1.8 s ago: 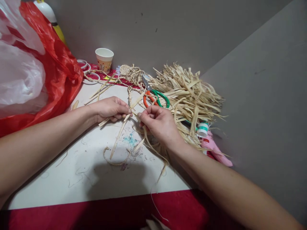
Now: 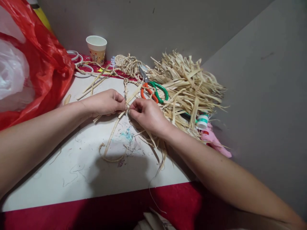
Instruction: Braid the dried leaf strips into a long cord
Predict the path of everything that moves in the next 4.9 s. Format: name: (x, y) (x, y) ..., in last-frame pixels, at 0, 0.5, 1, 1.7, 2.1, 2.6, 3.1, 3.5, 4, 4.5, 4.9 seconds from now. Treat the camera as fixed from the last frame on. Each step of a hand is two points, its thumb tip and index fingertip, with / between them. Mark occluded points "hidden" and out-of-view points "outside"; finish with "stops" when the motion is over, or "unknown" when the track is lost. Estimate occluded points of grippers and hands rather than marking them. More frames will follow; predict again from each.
left hand: (128, 111)/(120, 112) (126, 110)/(119, 111) (125, 110)/(119, 111) (124, 111)/(118, 112) (122, 108)/(118, 109) (118, 109)/(117, 111) (120, 108)/(121, 112) (124, 107)/(120, 109) (118, 115)/(118, 114) (121, 102)/(123, 102) (123, 108)/(122, 116)
right hand: (131, 111)/(130, 113) (127, 112)/(134, 118) (126, 110)/(136, 119) (125, 112)/(128, 120) (126, 110)/(128, 117) (123, 108)/(131, 112) (123, 107)/(126, 114) (125, 108)/(131, 112) (124, 106)/(133, 111) (123, 105)/(126, 111) (122, 107)/(126, 113)

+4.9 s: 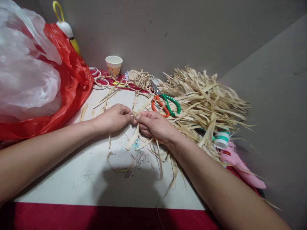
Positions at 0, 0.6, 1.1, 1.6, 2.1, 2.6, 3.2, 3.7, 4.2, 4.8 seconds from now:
left hand: (134, 119)/(133, 125) (136, 118)/(132, 121) (135, 119)/(132, 123) (135, 120)/(129, 122) (134, 121)/(129, 123) (137, 117)/(130, 119) (135, 121)/(131, 125) (135, 123)/(132, 124) (131, 144)/(135, 141) (142, 123)/(140, 126)
right hand: (133, 117)/(136, 123) (135, 118)/(142, 127) (138, 119)/(142, 122) (136, 123)/(137, 128) (129, 131)/(131, 133) (132, 116)/(135, 126) (134, 119)/(143, 126) (135, 120)/(145, 126) (134, 120)/(143, 126) (135, 117)/(139, 124)

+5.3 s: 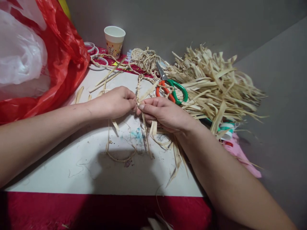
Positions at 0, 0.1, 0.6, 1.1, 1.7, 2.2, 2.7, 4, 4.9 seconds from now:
left hand: (134, 107)/(137, 114) (135, 107)/(136, 114) (137, 107)/(136, 113) (136, 108)/(132, 114) (139, 108)/(135, 111) (143, 104)/(136, 110) (136, 108)/(133, 114) stops
right hand: (137, 106)/(140, 114) (137, 107)/(139, 114) (137, 112)/(136, 118) (140, 109)/(139, 116) (133, 121)/(137, 129) (136, 101)/(139, 114) (137, 106)/(147, 115) (138, 104)/(141, 112) (140, 109)/(148, 118)

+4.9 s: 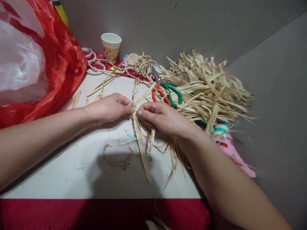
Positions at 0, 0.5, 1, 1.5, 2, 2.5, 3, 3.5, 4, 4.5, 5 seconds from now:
left hand: (135, 112)/(129, 117) (136, 114)/(131, 118) (137, 112)/(125, 111) (138, 109)/(129, 112) (140, 111)/(133, 113) (133, 113)/(128, 120) (133, 135)/(133, 132) (137, 112)/(139, 115) (136, 113)/(133, 120) (131, 114)/(132, 122) (135, 112)/(129, 117)
right hand: (136, 112)/(144, 121) (134, 118)/(134, 128) (137, 115)/(145, 132) (134, 108)/(138, 120) (133, 110)/(144, 116) (135, 114)/(136, 119) (133, 112)/(141, 122) (136, 108)/(138, 116) (133, 111)/(134, 119) (132, 116)/(133, 122) (135, 117)/(139, 121)

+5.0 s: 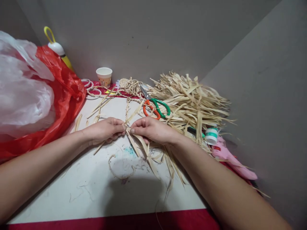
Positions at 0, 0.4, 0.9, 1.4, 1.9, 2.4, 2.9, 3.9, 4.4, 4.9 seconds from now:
dried leaf strip: hidden hidden hidden (178, 123) (182, 133) (178, 129) (167, 137) (145, 138) (143, 138) (143, 132)
right hand: (129, 133)/(133, 136) (139, 107)/(138, 113) (140, 60)/(150, 66) (171, 121)/(181, 128) (170, 125)/(173, 127) (171, 119)/(174, 120) (158, 126)/(156, 119) (121, 134)/(126, 141) (122, 138)/(126, 146) (135, 124)/(140, 126)

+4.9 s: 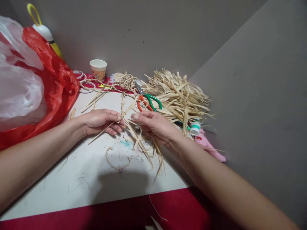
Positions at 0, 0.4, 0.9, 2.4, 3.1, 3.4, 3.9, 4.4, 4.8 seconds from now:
dried leaf strip: (139, 125) (135, 122) (133, 118) hidden hidden hidden hidden hidden hidden
left hand: (123, 120)/(124, 123) (125, 122)/(124, 126) (126, 123)/(121, 129) (124, 123)/(122, 128) (126, 125)/(122, 130) (126, 124)/(122, 130) (127, 123)/(125, 129) stops
right hand: (132, 117)/(136, 120) (129, 123)/(133, 126) (131, 122)/(134, 123) (126, 123)/(129, 127) (126, 123)/(128, 128) (125, 128)/(124, 137) (124, 166)/(130, 175) (141, 121)/(141, 121) (127, 121)/(127, 122)

